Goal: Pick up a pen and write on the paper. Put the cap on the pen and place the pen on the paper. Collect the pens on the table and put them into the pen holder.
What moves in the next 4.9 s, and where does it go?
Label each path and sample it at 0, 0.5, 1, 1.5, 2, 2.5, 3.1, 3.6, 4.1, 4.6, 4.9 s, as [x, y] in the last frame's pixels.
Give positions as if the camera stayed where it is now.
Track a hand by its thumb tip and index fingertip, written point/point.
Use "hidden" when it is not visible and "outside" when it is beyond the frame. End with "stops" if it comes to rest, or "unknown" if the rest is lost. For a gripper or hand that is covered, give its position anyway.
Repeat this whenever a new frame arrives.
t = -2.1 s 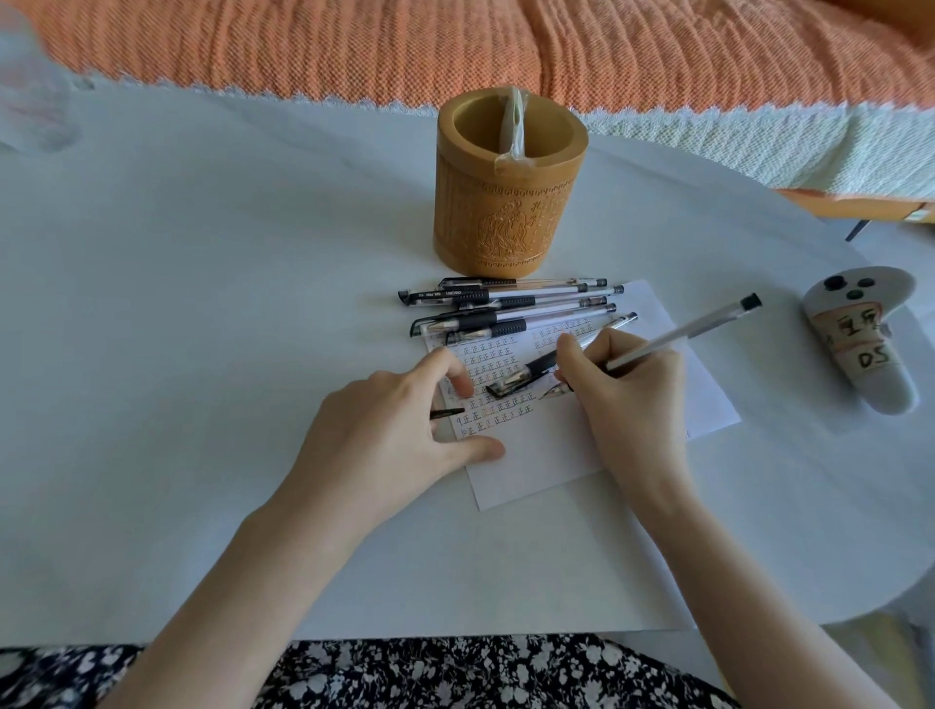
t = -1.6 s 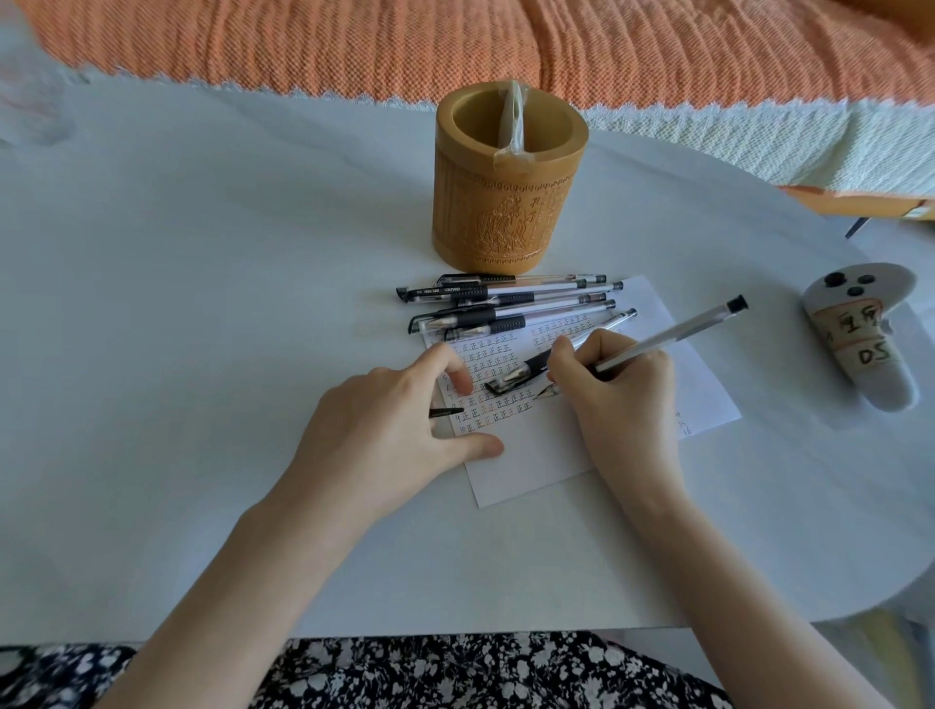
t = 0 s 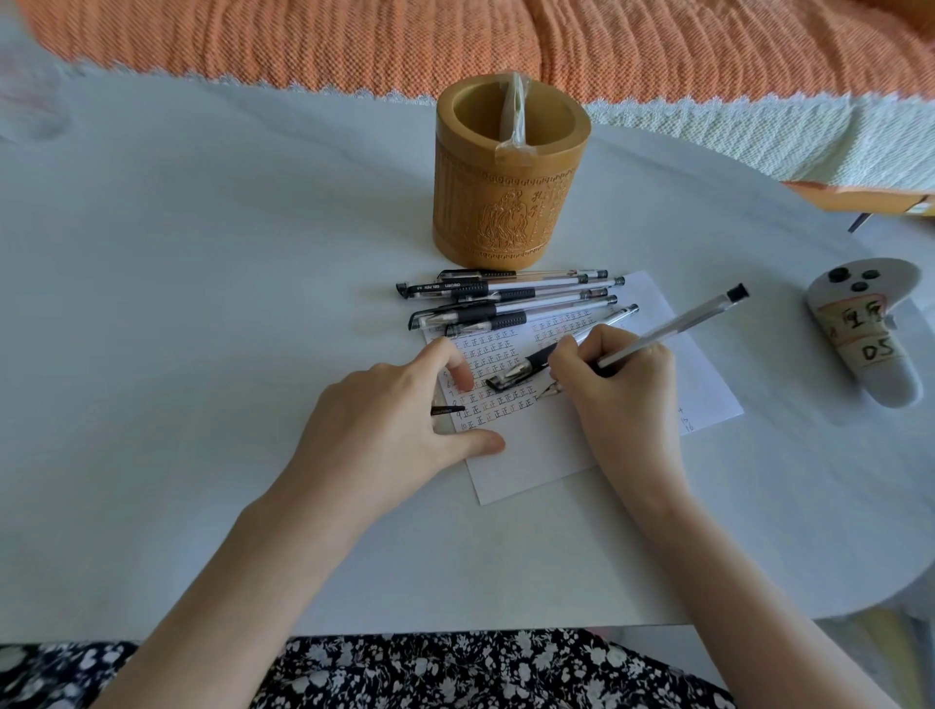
clear gel pen with black grip: [643, 344] [640, 344] [644, 342] [641, 341] [645, 341] [660, 329] [593, 345] [583, 341] [531, 336] [529, 347] hidden
pen cap with black clip: [447, 409] [447, 410] [447, 410] [446, 409] [447, 407] [515, 375] [500, 382] [498, 372] [473, 356] [480, 370] hidden
bunch of gel pens: [511, 300] [511, 300] [511, 300] [511, 300] [511, 300] [511, 300] [511, 300] [511, 300] [511, 300] [511, 300] [506, 319]
left hand: [516, 436]/[461, 381] [513, 438]/[461, 383] [516, 436]/[464, 381] [516, 436]/[461, 381] [518, 438]/[465, 378] [497, 398]/[510, 330] [515, 395]/[517, 367] [508, 382]/[511, 367] [494, 365]/[480, 342] [494, 450]/[483, 399] [489, 457]/[481, 416]
right hand: [560, 346]/[581, 388] [558, 343]/[588, 391] [560, 347]/[586, 391] [561, 349]/[587, 392] [566, 348]/[597, 387] [584, 309]/[586, 340] [535, 343]/[554, 371] [528, 338]/[534, 358] [589, 338]/[591, 326] [543, 358]/[530, 242] [536, 359]/[513, 265]

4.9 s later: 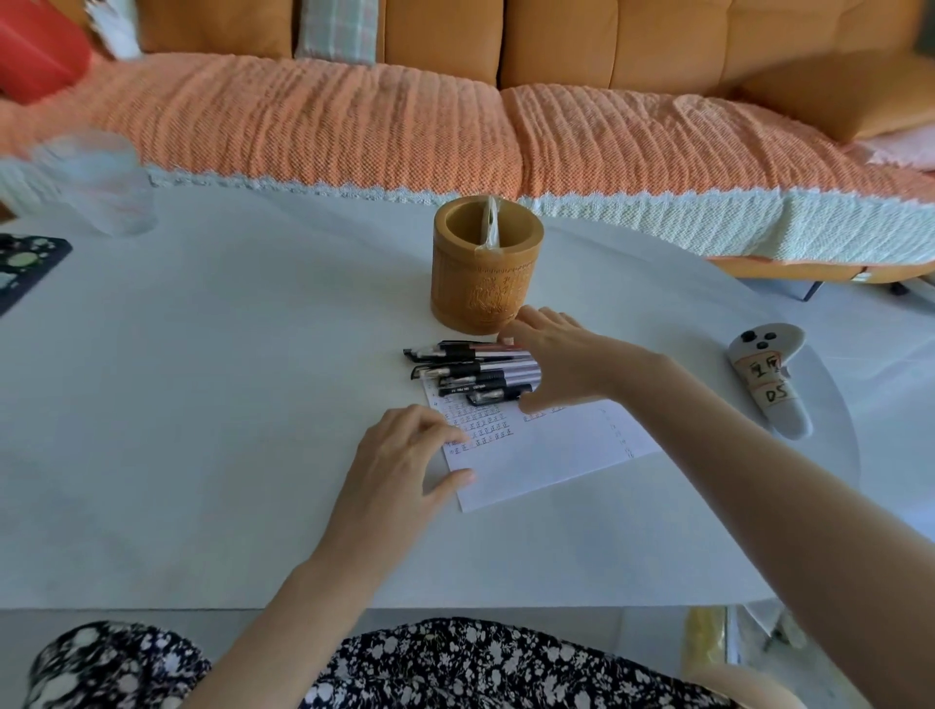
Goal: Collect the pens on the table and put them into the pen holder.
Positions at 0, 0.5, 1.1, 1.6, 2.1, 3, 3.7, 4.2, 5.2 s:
bunch of gel pens: [482, 368] [482, 350] [546, 302] [588, 314] [622, 303] [595, 292] [480, 309] [462, 309] [446, 329]
bamboo pen holder: [485, 266] [485, 266] [485, 266] [486, 264] [486, 272] [480, 317] stops
left hand: [472, 476]/[466, 444] [474, 472]/[469, 439] [465, 457]/[462, 428] [503, 281]/[430, 195] [515, 298]/[448, 202] [486, 225]/[429, 169] [481, 227]/[484, 261] [461, 218]/[477, 238] [450, 250]/[445, 262]
right hand: [510, 402]/[492, 329] [497, 381]/[500, 341] [529, 342]/[533, 337] [541, 338]/[544, 328] [564, 329]/[564, 315] [532, 317]/[516, 320] [464, 275]/[421, 358] [440, 327]/[446, 405] [450, 303]/[478, 327]

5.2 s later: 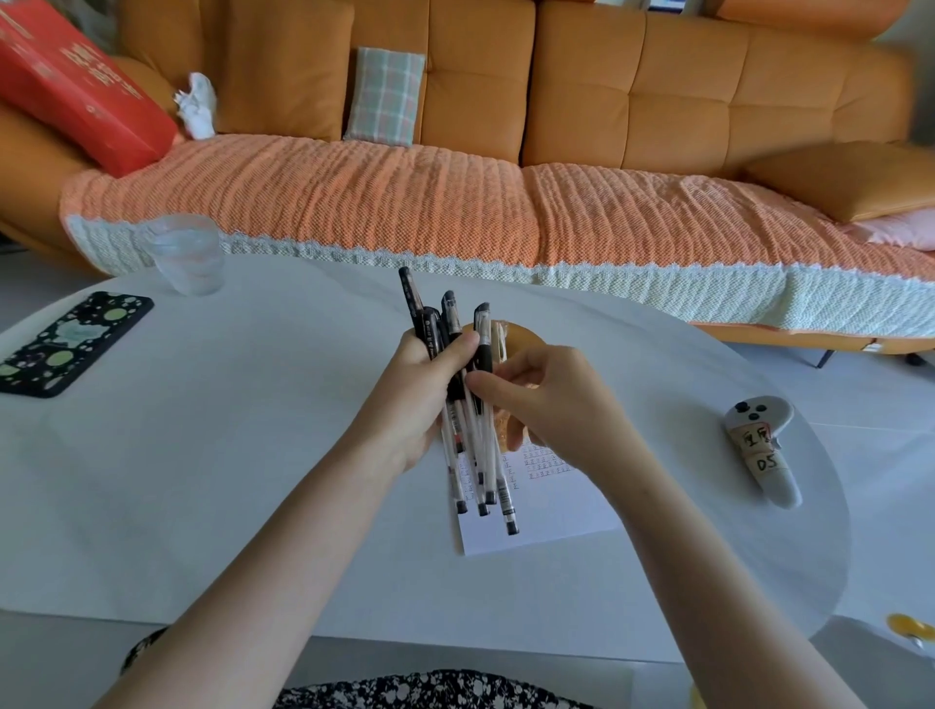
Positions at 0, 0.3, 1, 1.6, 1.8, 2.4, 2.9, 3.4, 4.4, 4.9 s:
bunch of gel pens: [467, 402] [460, 404] [418, 381] [436, 383] [441, 381] [413, 383] [414, 380] [431, 377] [424, 364] [419, 352]
red-ink gel pen with black cap: hidden hidden hidden hidden hidden [434, 397] [436, 398] [455, 393] [447, 369] [560, 287]
left hand: [472, 331]/[467, 337] [468, 326]/[466, 328] [428, 317]/[440, 321] [444, 312]/[466, 322] [457, 308]/[481, 327] [421, 315]/[435, 314] [423, 313]/[439, 311] [447, 303]/[469, 313] [437, 306]/[463, 290] [442, 304]/[463, 284]
right hand: [471, 376]/[493, 395] [478, 378]/[493, 405] [498, 270]/[498, 284] [438, 337]/[457, 342] [445, 350]/[451, 354] [498, 278]/[509, 291] [471, 325]/[491, 321] [434, 356]/[449, 346] [444, 330]/[456, 338] [554, 259]/[556, 276]

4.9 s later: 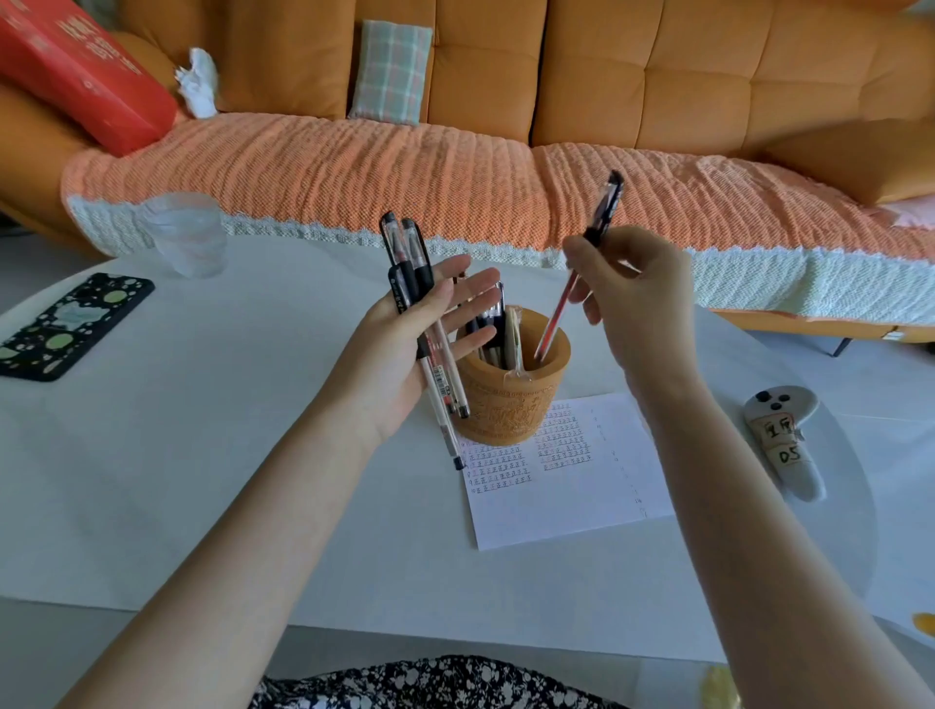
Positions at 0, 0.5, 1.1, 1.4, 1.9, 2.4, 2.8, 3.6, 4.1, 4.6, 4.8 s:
bunch of gel pens: [428, 336] [442, 350] [382, 344] [424, 361] [439, 391] [480, 313] [495, 317] [503, 318] [500, 320] [501, 322] [512, 300]
bamboo pen holder: [507, 377] [507, 377] [507, 377] [507, 377] [507, 377] [507, 377] [507, 377] [507, 377] [507, 377] [510, 379] [520, 360]
red-ink gel pen with black cap: [579, 268] [525, 315] [525, 315] [525, 315] [525, 315] [525, 315] [525, 315] [525, 315] [525, 315] [530, 323] [542, 302]
red-ink gel pen with black cap: hidden hidden [377, 325] [425, 335] [524, 298] [555, 318] [541, 318] [556, 317] [554, 323] [551, 329] [561, 310]
left hand: [453, 285]/[475, 264] [477, 301]/[496, 289] [406, 293]/[430, 283] [463, 313]/[483, 307] [484, 319]/[507, 314] [458, 204]/[468, 182] [514, 276]/[471, 216] [517, 302]/[506, 250] [511, 302]/[454, 247] [482, 428]/[443, 376] [516, 498]/[487, 408]
right hand: [573, 237]/[574, 256] [532, 261]/[534, 273] [542, 209]/[545, 222] [492, 261]/[502, 270] [555, 222]/[548, 246] [567, 273]/[561, 280] [546, 304]/[544, 250] [544, 298]/[534, 274] [524, 305]/[590, 247] [490, 410]/[539, 338] [506, 388]/[550, 323]

